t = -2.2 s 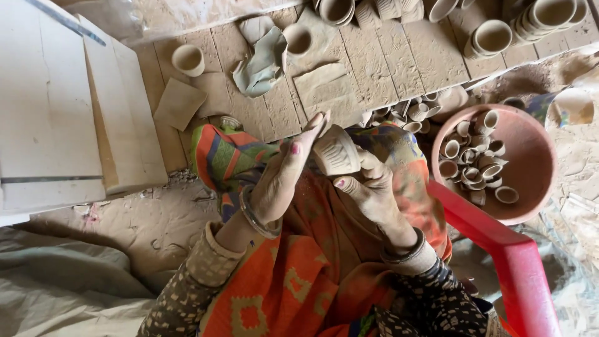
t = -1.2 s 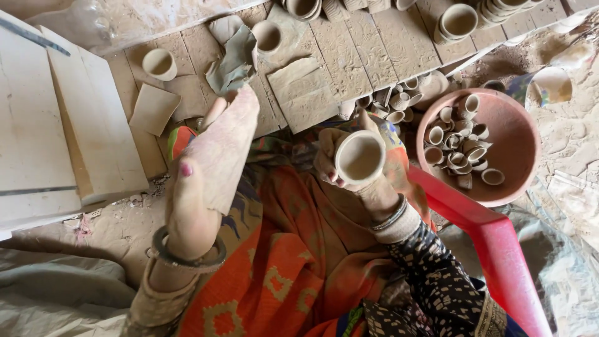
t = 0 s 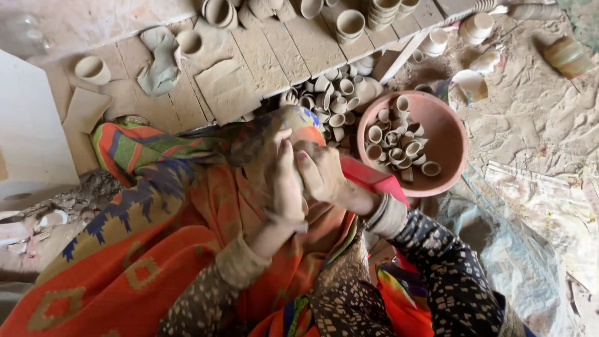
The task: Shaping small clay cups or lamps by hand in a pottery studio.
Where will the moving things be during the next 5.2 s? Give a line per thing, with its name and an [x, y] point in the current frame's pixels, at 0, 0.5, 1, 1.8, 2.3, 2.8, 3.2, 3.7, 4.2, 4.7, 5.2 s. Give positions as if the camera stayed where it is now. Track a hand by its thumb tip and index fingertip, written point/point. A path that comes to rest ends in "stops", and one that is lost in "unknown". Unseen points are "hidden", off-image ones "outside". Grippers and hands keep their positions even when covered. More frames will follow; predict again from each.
small ribbed clay cup: hidden hidden hidden hidden [290, 196] [284, 201] [279, 206] [278, 206] [278, 207] [278, 208] [297, 202]
left hand: [284, 149]/[291, 134] [339, 223]/[337, 209] [297, 188]/[293, 164] [300, 216]/[294, 186] [272, 164]/[281, 145] [302, 220]/[303, 190] [267, 168]/[281, 156] [315, 214]/[321, 195] [273, 163]/[276, 142] [264, 170]/[275, 154] [291, 186]/[295, 170]
right hand: [297, 164]/[296, 153] [240, 201]/[230, 213] [297, 167]/[306, 159] [311, 200]/[303, 198] [288, 179]/[289, 172] [306, 193]/[295, 187] [278, 207]/[274, 191] [309, 172]/[293, 175] [289, 183]/[284, 172] [278, 203]/[285, 186] [286, 186]/[279, 183]

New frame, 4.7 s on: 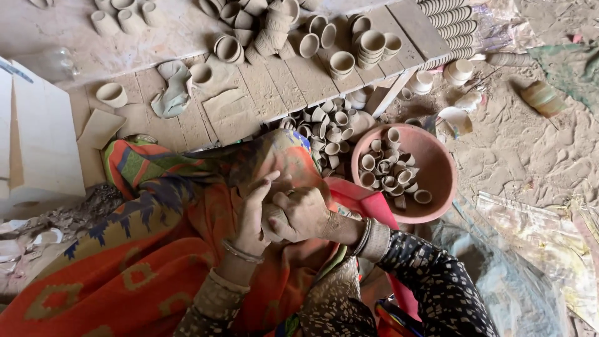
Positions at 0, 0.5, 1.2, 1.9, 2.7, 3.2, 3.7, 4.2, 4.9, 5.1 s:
small ribbed clay cup: [273, 221] [292, 220] [289, 214] [322, 181] [306, 184] [300, 186] [299, 201] [296, 205] [296, 194] [309, 186]
piece of sandpaper: hidden hidden [268, 172] [243, 183] [295, 217] [285, 202] [271, 194] [267, 210] [266, 190] [302, 209]
left hand: [261, 182]/[272, 170] [284, 192]/[288, 178] [270, 175]/[276, 162] [227, 185]/[232, 157] [301, 210]/[312, 200] [315, 206]/[310, 185] [293, 221]/[303, 203] [305, 218]/[290, 191] [303, 227]/[309, 206] [310, 215]/[308, 192]
right hand: [274, 215]/[281, 201] [282, 204]/[276, 202] [286, 211]/[277, 190] [309, 198]/[312, 163] [308, 169]/[294, 172] [298, 168]/[289, 180] [298, 178]/[287, 182] [300, 179]/[286, 187] [295, 173]/[282, 187] [307, 169]/[296, 172]

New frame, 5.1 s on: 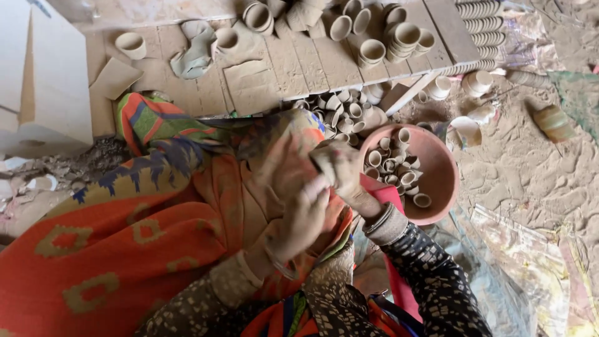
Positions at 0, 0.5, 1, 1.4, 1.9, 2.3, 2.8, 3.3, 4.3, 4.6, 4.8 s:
small ribbed clay cup: [325, 165] [308, 165] [314, 177] [317, 170] [316, 183] [319, 165] [345, 153] [336, 153] [304, 199] [301, 197] [299, 197]
piece of sandpaper: [316, 186] [295, 175] hidden hidden hidden hidden [272, 148] [278, 165] hidden hidden hidden
left hand: [324, 193]/[324, 171] [320, 185]/[315, 159] [312, 211]/[324, 196] [319, 187]/[318, 167] [316, 190]/[316, 168] [324, 192]/[332, 179] [272, 164]/[268, 136] [287, 174]/[279, 137] [296, 150]/[292, 131] [329, 181]/[331, 150] [299, 158]/[296, 132]
right hand: [326, 147]/[313, 150] [310, 154]/[298, 153] [315, 155]/[304, 170] [328, 155]/[312, 154] [318, 157]/[305, 166] [324, 143]/[314, 145] [344, 142]/[329, 134] [352, 132]/[328, 132] [302, 179]/[302, 178] [299, 205]/[298, 171] [293, 181]/[292, 175]

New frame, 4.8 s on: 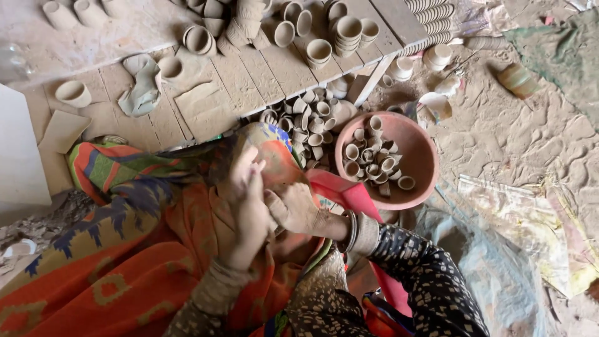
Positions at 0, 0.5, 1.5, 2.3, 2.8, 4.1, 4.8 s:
small ribbed clay cup: [274, 213] [279, 186] [290, 126] [270, 160] [304, 161] [301, 163] [282, 186]
piece of sandpaper: hidden hidden [223, 172] [236, 174] [224, 194] [238, 165] [255, 194]
left hand: [262, 179]/[255, 153] [313, 213]/[316, 192] [206, 147]/[201, 134] [211, 165]/[189, 153] [196, 191]/[201, 161] [266, 186]/[264, 171] [290, 209]/[284, 188]
right hand: [265, 199]/[264, 192] [266, 194]/[266, 192] [290, 137]/[282, 129] [282, 158]/[277, 131] [304, 128]/[279, 156] [302, 144]/[289, 144] [287, 171]/[272, 170]

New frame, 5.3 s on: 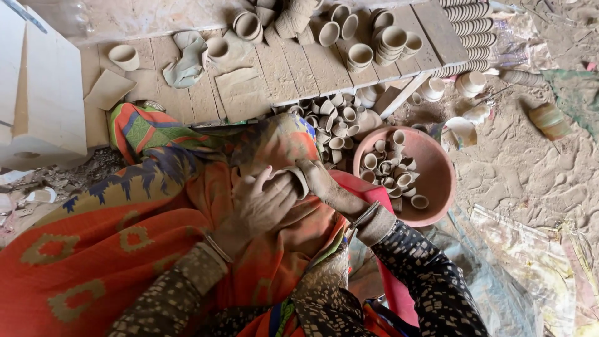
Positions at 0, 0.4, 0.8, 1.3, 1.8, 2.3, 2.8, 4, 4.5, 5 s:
small ribbed clay cup: [296, 182] [309, 177] [303, 174] [306, 178] [305, 169] [309, 167] [313, 156] [299, 182] [306, 174] [319, 177]
piece of sandpaper: [273, 179] [295, 193] [259, 165] [289, 191] [283, 190] [274, 178] [278, 165] [285, 190] [272, 174] [283, 182]
left hand: [293, 199]/[297, 183] [304, 203]/[311, 186] [280, 191]/[288, 168] [318, 206]/[307, 183] [306, 188]/[306, 167] [317, 204]/[304, 176] [318, 190]/[307, 168] [304, 198]/[304, 183] [292, 206]/[275, 181] [279, 177]/[267, 159]
right hand: [303, 167]/[293, 169] [305, 169]/[303, 164] [306, 153]/[298, 156] [299, 168]/[295, 163] [308, 147]/[296, 166] [319, 141]/[297, 155] [326, 143]/[309, 157] [306, 158]/[295, 173] [309, 160]/[297, 175] [326, 149]/[310, 158]

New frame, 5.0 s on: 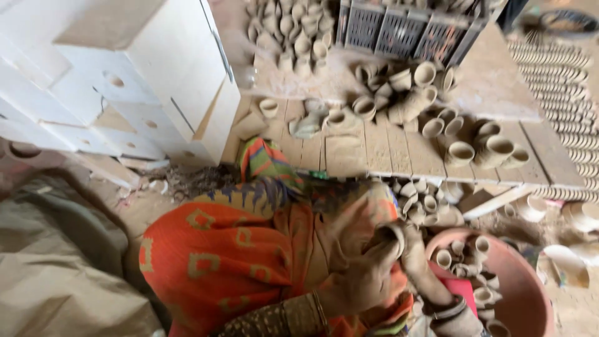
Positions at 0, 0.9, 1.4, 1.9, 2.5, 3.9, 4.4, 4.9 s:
small ribbed clay cup: [391, 241] [400, 230] [385, 236] [378, 255] [383, 243] [401, 235] [395, 233] [392, 233]
piece of sandpaper: [367, 230] [383, 251] [363, 228] [361, 246] [366, 240] [373, 226] stops
left hand: [356, 226]/[352, 206] [381, 264]/[387, 240] [393, 259]/[389, 232] [380, 274]/[394, 255] [389, 265]/[396, 254] [405, 256]/[406, 236] [397, 255]/[403, 237] [393, 253]/[400, 235]
right hand: [406, 218]/[388, 220] [395, 224]/[393, 216] [399, 218]/[379, 220] [375, 246]/[372, 235] [387, 235]/[369, 237] [413, 217]/[391, 218] [386, 232]/[377, 227] [394, 227]/[389, 219]

